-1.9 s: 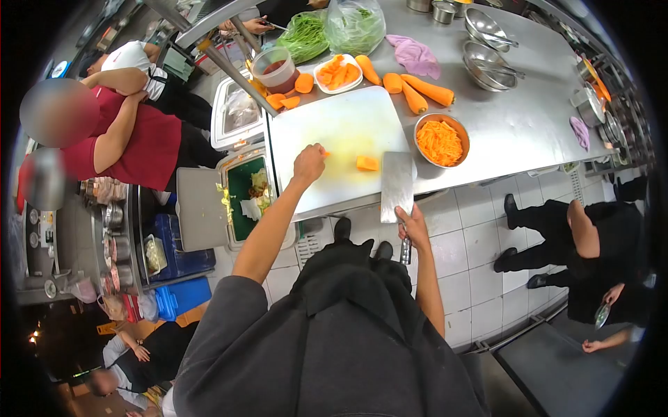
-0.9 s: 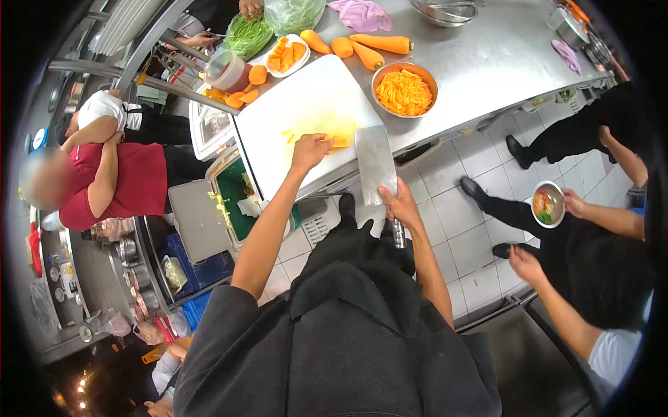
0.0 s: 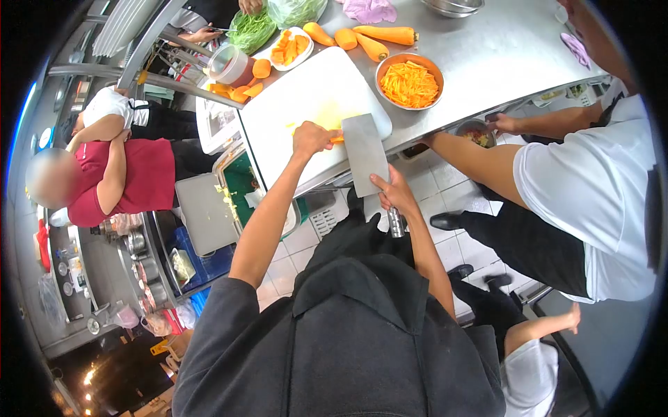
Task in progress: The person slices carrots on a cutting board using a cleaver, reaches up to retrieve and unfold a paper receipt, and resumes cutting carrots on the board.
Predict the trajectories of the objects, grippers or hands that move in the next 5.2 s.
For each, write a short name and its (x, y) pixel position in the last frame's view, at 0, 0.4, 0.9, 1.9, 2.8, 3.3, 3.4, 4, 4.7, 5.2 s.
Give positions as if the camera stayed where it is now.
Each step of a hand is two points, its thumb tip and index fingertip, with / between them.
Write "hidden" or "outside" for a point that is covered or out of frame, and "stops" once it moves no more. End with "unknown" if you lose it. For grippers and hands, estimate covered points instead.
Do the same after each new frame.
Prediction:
steel cleaver: (368, 163) (368, 163) (368, 162) (364, 155) (368, 156) (380, 148) (378, 149) (385, 151) stops
left hand: (341, 130)/(327, 141) (342, 129)/(326, 143) (343, 131)/(326, 142) (343, 131)/(329, 140) (336, 131)/(328, 136) (329, 129)/(320, 139) (316, 122)/(315, 120) (271, 131)/(283, 120) (273, 144)/(282, 144) (274, 139)/(282, 139)
right hand: (372, 173)/(373, 166) (372, 174)/(373, 165) (372, 173)/(373, 162) (367, 167)/(371, 161) (372, 167)/(375, 158) (385, 160)/(388, 148) (380, 159)/(384, 146) (386, 162)/(389, 154) stops

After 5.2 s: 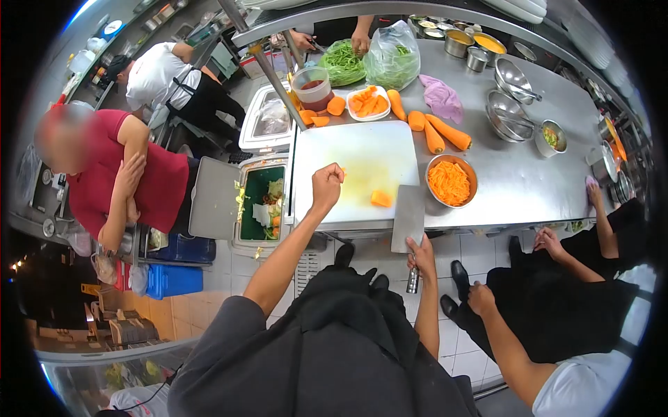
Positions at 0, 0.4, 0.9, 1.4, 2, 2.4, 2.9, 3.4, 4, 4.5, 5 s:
steel cleaver: (409, 225) (408, 226) (409, 227) (409, 227) (409, 226) (409, 226) (400, 239) (396, 232) (395, 234) (393, 232) (393, 226)
left hand: (333, 175)/(341, 179) (343, 163)/(350, 169) (373, 173)/(368, 172) (374, 177)/(370, 177) (365, 184)/(362, 184) (363, 186)/(361, 181) (379, 198)/(362, 198) (378, 194)/(366, 194) (384, 196)/(371, 197) stops
right hand: (408, 235)/(410, 232) (407, 235)/(410, 230) (407, 235)/(410, 229) (408, 236)/(411, 230) (408, 235)/(411, 231) (407, 236)/(411, 229) (400, 249)/(401, 242) (395, 241)/(396, 234) (393, 244)/(394, 237) (393, 242)/(395, 234) (392, 237)/(393, 228)

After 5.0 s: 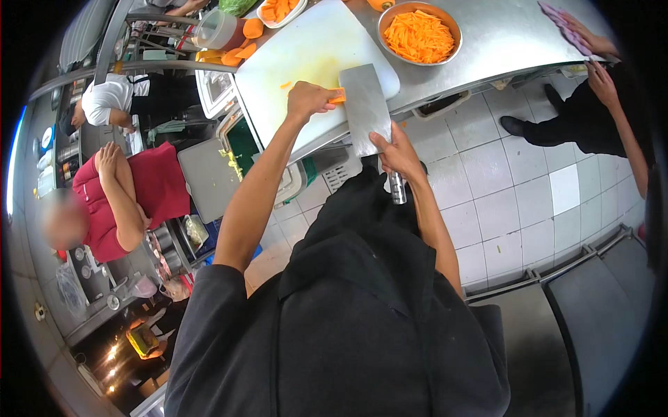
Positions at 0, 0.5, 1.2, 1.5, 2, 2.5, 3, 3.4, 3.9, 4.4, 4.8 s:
steel cleaver: (368, 119) (369, 123) (370, 124) (366, 121) (368, 123) (369, 123) (369, 124) (366, 123) (364, 119) (386, 120) (374, 120)
carrot chunk: (337, 95) (335, 96) (337, 96) (337, 95) (335, 97) (337, 97) (336, 97) (336, 98) (336, 97) (329, 90) (297, 80)
left hand: (342, 90)/(331, 97) (340, 88)/(330, 97) (340, 89)/(330, 99) (341, 89)/(331, 99) (342, 89)/(331, 97) (342, 89)/(330, 99) (342, 90)/(333, 99) (343, 92)/(331, 100) (342, 90)/(330, 97) (327, 80)/(319, 88) (291, 69)/(296, 76)
right hand: (372, 133)/(373, 121) (371, 135)/(372, 126) (372, 136)/(375, 127) (368, 135)/(370, 125) (369, 137)/(371, 127) (371, 136)/(373, 128) (369, 138)/(373, 130) (367, 137)/(373, 127) (366, 133)/(376, 124) (385, 137)/(389, 129) (376, 135)/(380, 125)

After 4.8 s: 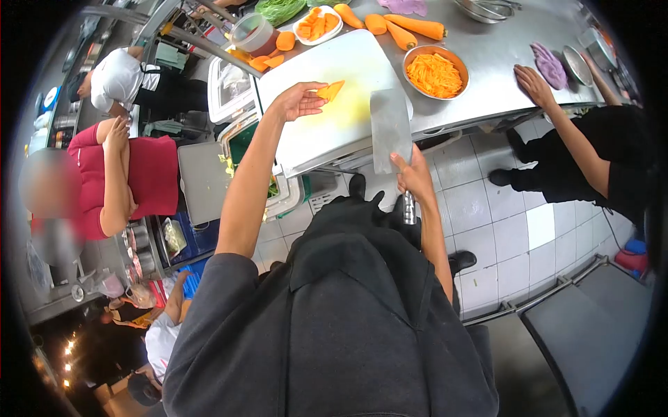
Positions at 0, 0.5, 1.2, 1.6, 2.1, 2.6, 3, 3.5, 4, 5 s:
steel cleaver: (392, 139) (385, 150) (381, 149) (377, 145) (385, 147) (382, 148) (380, 144) (380, 144) (410, 130) (427, 135)
carrot chunk: (330, 92) (356, 125) (353, 126) (352, 126) (355, 126) (353, 127) (353, 127) (352, 127) (340, 102) (340, 102)
left hand: (326, 81)/(325, 90) (357, 121)/(346, 129) (362, 120)/(347, 129) (360, 120)/(345, 128) (359, 120)/(345, 129) (358, 121)/(345, 130) (359, 122)/(344, 130) (359, 120)/(345, 130) (333, 100)/(321, 98) (380, 124)/(390, 121)
right hand: (393, 151)/(396, 144) (386, 165)/(392, 159) (383, 162)/(389, 158) (379, 159)/(385, 156) (387, 161)/(390, 152) (384, 161)/(385, 152) (381, 156)/(384, 147) (381, 157)/(383, 145) (413, 149)/(419, 142) (423, 153)/(436, 147)

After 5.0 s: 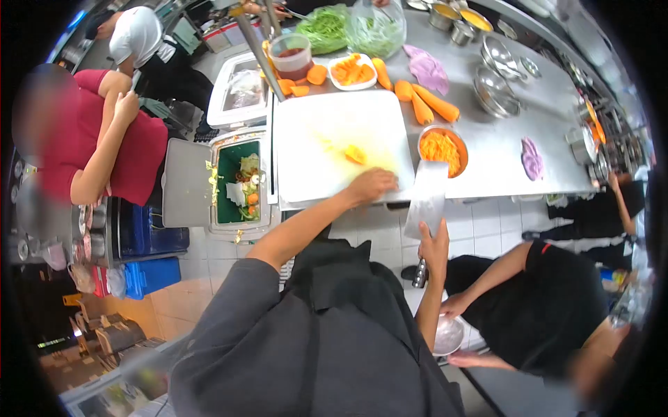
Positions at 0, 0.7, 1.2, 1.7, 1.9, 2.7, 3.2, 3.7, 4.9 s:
steel cleaver: (427, 207) (405, 168) (400, 168) (400, 167) (400, 167) (399, 168) (399, 167) (400, 169) (407, 211)
left hand: (385, 186)/(395, 185) (348, 184)/(353, 181) (342, 196)/(347, 193) (321, 147)/(321, 143) (324, 146)/(322, 141) (324, 145)/(321, 143) (323, 145)/(321, 143) (324, 146)/(321, 144) (361, 151)/(361, 141)
right hand: (421, 222)/(430, 219) (401, 181)/(410, 175) (399, 182)/(408, 174) (400, 182)/(411, 173) (398, 182)/(412, 170) (397, 181)/(411, 170) (398, 182)/(410, 172) (398, 184)/(410, 173) (407, 226)/(412, 219)

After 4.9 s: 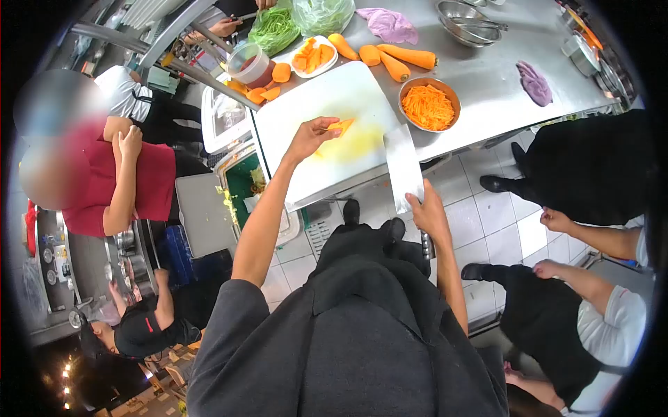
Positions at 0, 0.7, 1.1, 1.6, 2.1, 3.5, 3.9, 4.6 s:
steel cleaver: (406, 176) (411, 177) (396, 179) (386, 183) (386, 180) stops
carrot chunk: (340, 127) (354, 152) stops
left hand: (339, 130)/(338, 120) (345, 135)/(344, 147) (358, 145)/(349, 150) stops
right hand: (409, 192)/(415, 183) (415, 192)/(418, 184) (398, 190)/(400, 181) (388, 194)/(389, 184) (391, 193)/(391, 182) (385, 188)/(388, 178) (393, 191)/(393, 182) (390, 187)/(391, 177)

